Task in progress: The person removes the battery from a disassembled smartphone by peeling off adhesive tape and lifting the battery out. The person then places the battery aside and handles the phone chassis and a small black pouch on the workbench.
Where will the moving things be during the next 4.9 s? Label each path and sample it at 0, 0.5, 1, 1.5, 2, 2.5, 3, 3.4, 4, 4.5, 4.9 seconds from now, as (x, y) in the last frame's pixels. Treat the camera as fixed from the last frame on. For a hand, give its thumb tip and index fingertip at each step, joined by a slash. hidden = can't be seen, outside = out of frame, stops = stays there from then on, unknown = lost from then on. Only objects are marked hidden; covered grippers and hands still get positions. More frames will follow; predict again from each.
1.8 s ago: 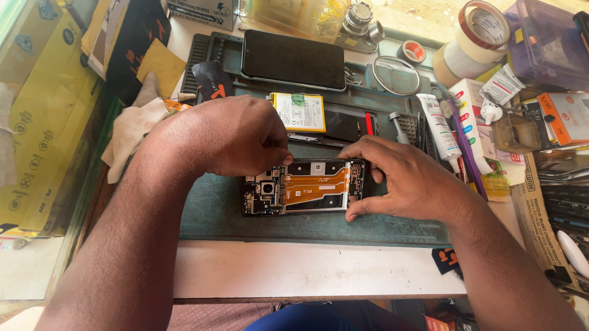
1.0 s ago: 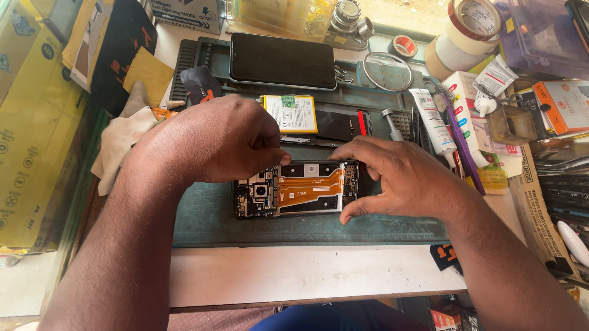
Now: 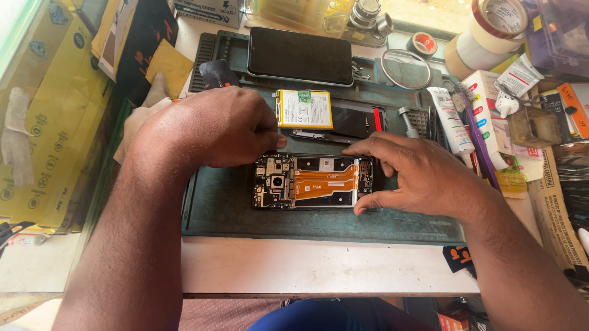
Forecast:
open phone chassis with orange flex cables: (314, 182) (321, 172) (339, 133) (342, 127) (363, 109) (360, 109) (359, 107) (360, 104) (361, 110) (370, 107) (370, 109)
left hand: (280, 142)/(264, 145) (294, 132)/(290, 124) (294, 42)/(316, 59) (305, 52)/(316, 49) (306, 51)/(306, 71) (316, 87)/(311, 59) (314, 90)/(310, 62) (310, 80)/(310, 67) (301, 67)/(307, 63) (288, 78)/(303, 69) (296, 73)/(305, 68)
right hand: (359, 218)/(346, 150) (354, 223)/(336, 138) (381, 199)/(353, 141) (374, 191)/(357, 131) (377, 166)/(399, 85) (368, 167)/(394, 84) (364, 167)/(392, 84) (364, 158)/(394, 84) (368, 163)/(397, 84) (376, 158)/(407, 79) (384, 155)/(397, 93)

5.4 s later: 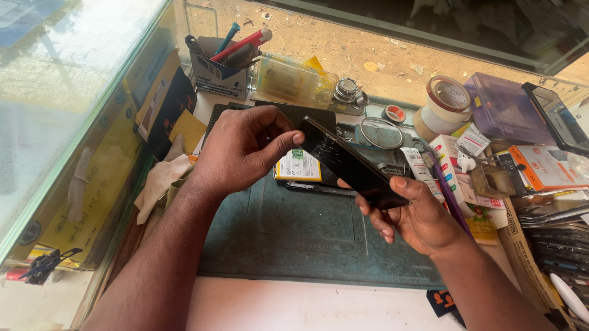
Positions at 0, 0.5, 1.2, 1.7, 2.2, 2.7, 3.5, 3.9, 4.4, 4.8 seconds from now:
open phone chassis with orange flex cables: (350, 165) (344, 166) (328, 191) (324, 182) (329, 178) (340, 169) (340, 167) (338, 166) (336, 174) (329, 180)
left hand: (300, 137)/(285, 141) (298, 137)/(293, 128) (301, 149)/(300, 143) (307, 149)/(308, 133) (303, 157)/(320, 117) (295, 163)/(320, 103) (293, 161)/(309, 123) (303, 162)/(291, 154) (308, 158)/(302, 143) (311, 174)/(310, 147)
right hand: (396, 177)/(346, 183) (388, 184)/(341, 183) (349, 233)/(326, 211) (338, 238)/(331, 201) (328, 236)/(343, 186) (335, 220)/(362, 168) (336, 217)/(368, 163) (337, 218)/(368, 166) (342, 220)/(369, 165) (341, 224)/(359, 168)

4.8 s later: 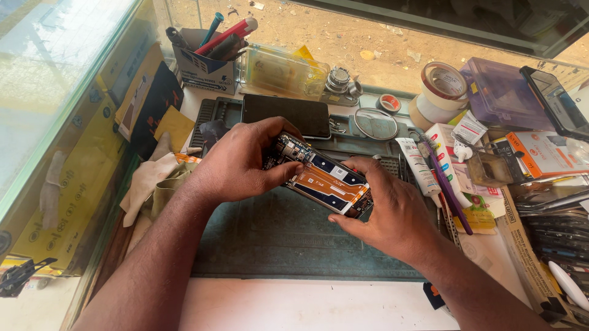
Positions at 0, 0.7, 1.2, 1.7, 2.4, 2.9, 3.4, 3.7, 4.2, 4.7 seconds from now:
open phone chassis with orange flex cables: (318, 175) (318, 177) (324, 177) (325, 178) (323, 187) (341, 178) (342, 178) (345, 174) stops
left hand: (299, 169)/(298, 141) (299, 169)/(286, 149) (306, 167)/(287, 151) (307, 169)/(287, 154) (304, 174)/(296, 149) (307, 173)/(305, 146) (305, 170)/(308, 139) (313, 169)/(306, 146) (315, 169)/(308, 147) (315, 166)/(314, 141)
right hand: (333, 219)/(349, 161) (327, 224)/(346, 164) (344, 188)/(361, 189) (346, 189)/(361, 190) (343, 188)/(342, 189) (357, 193)/(364, 181) (353, 205)/(368, 188) (373, 187)/(382, 179) (374, 185)/(385, 179) (373, 186)/(378, 174)

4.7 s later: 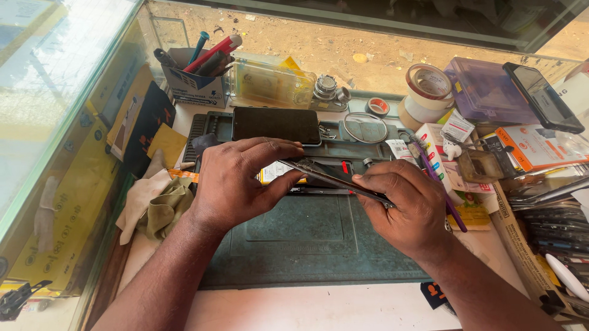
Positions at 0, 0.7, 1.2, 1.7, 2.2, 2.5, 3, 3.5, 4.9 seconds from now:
open phone chassis with orange flex cables: (333, 179) (337, 182) (332, 189) (334, 182) (337, 181) (330, 175) (316, 172) (314, 172) (310, 163)
left hand: (301, 175)/(298, 151) (305, 176)/(298, 153) (296, 175)/(292, 145) (302, 169)/(282, 144) (305, 170)/(283, 149) (301, 167)/(274, 153) (289, 161)/(275, 127) (286, 156)/(277, 119) (244, 136)/(273, 118)
right hand: (360, 190)/(362, 179) (360, 190)/(367, 183) (344, 208)/(353, 192) (355, 197)/(355, 178) (355, 197)/(357, 178) (347, 195)/(350, 174) (339, 204)/(335, 166) (340, 198)/(335, 160) (343, 191)/(339, 155)

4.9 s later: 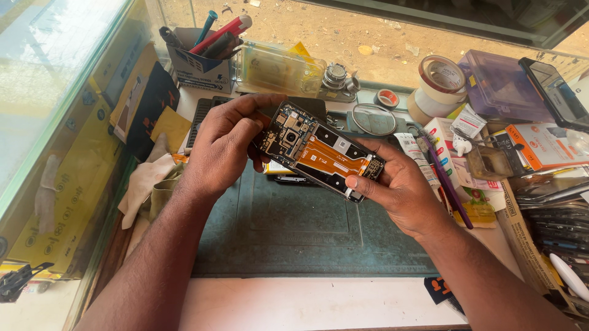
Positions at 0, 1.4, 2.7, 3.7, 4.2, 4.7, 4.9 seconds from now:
open phone chassis with orange flex cables: (319, 152) (319, 160) (301, 196) (298, 222) stops
yellow-edged phone battery: (276, 167) (276, 167) (276, 167) (276, 167) (291, 156) stops
left hand: (252, 121)/(283, 104) (265, 125)/(285, 107) (283, 120)/(262, 151) (290, 162)/(279, 151) (290, 180)/(283, 142) (285, 189)/(286, 136) (282, 189)/(284, 136)
right hand: (352, 182)/(349, 145) (344, 189)/(340, 150) (344, 206)/(321, 175) (369, 175)/(366, 161) (362, 172)/(362, 151) (366, 174)/(368, 152) (366, 173)/(369, 150)

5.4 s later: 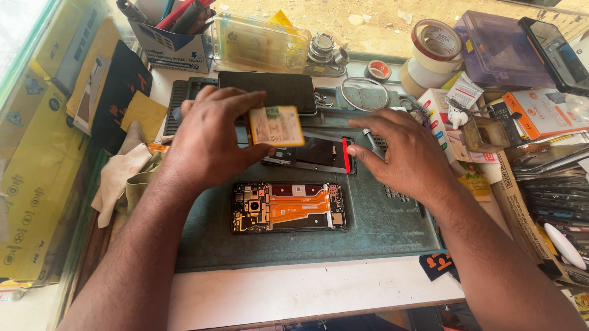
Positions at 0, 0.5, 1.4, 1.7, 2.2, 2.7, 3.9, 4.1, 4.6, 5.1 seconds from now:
yellow-edged phone battery: (276, 127) (322, 138) (337, 121) (336, 121) (338, 119) (337, 120) (334, 183) (331, 191) (326, 192) (323, 189)
black phone frame with red strip: (310, 153) (310, 153) (301, 149) (300, 149) (302, 147) (302, 147) (302, 144) (302, 145) (300, 143) (295, 143)
left hand: (266, 153)/(264, 93) (306, 168)/(309, 94) (279, 174)/(280, 120) (278, 173)/(277, 129) (285, 171)/(278, 128) (280, 173)/(288, 125) (280, 170)/(287, 128) (281, 172)/(287, 129) (283, 135)/(281, 128) (281, 126)/(278, 124)
right hand: (351, 151)/(352, 121) (333, 173)/(338, 110) (343, 156)/(356, 96) (341, 156)/(354, 96) (342, 156)/(354, 95) (341, 155)/(355, 94) (358, 208)/(334, 152) (356, 216)/(326, 162) (344, 217)/(319, 162) (328, 209)/(313, 160)

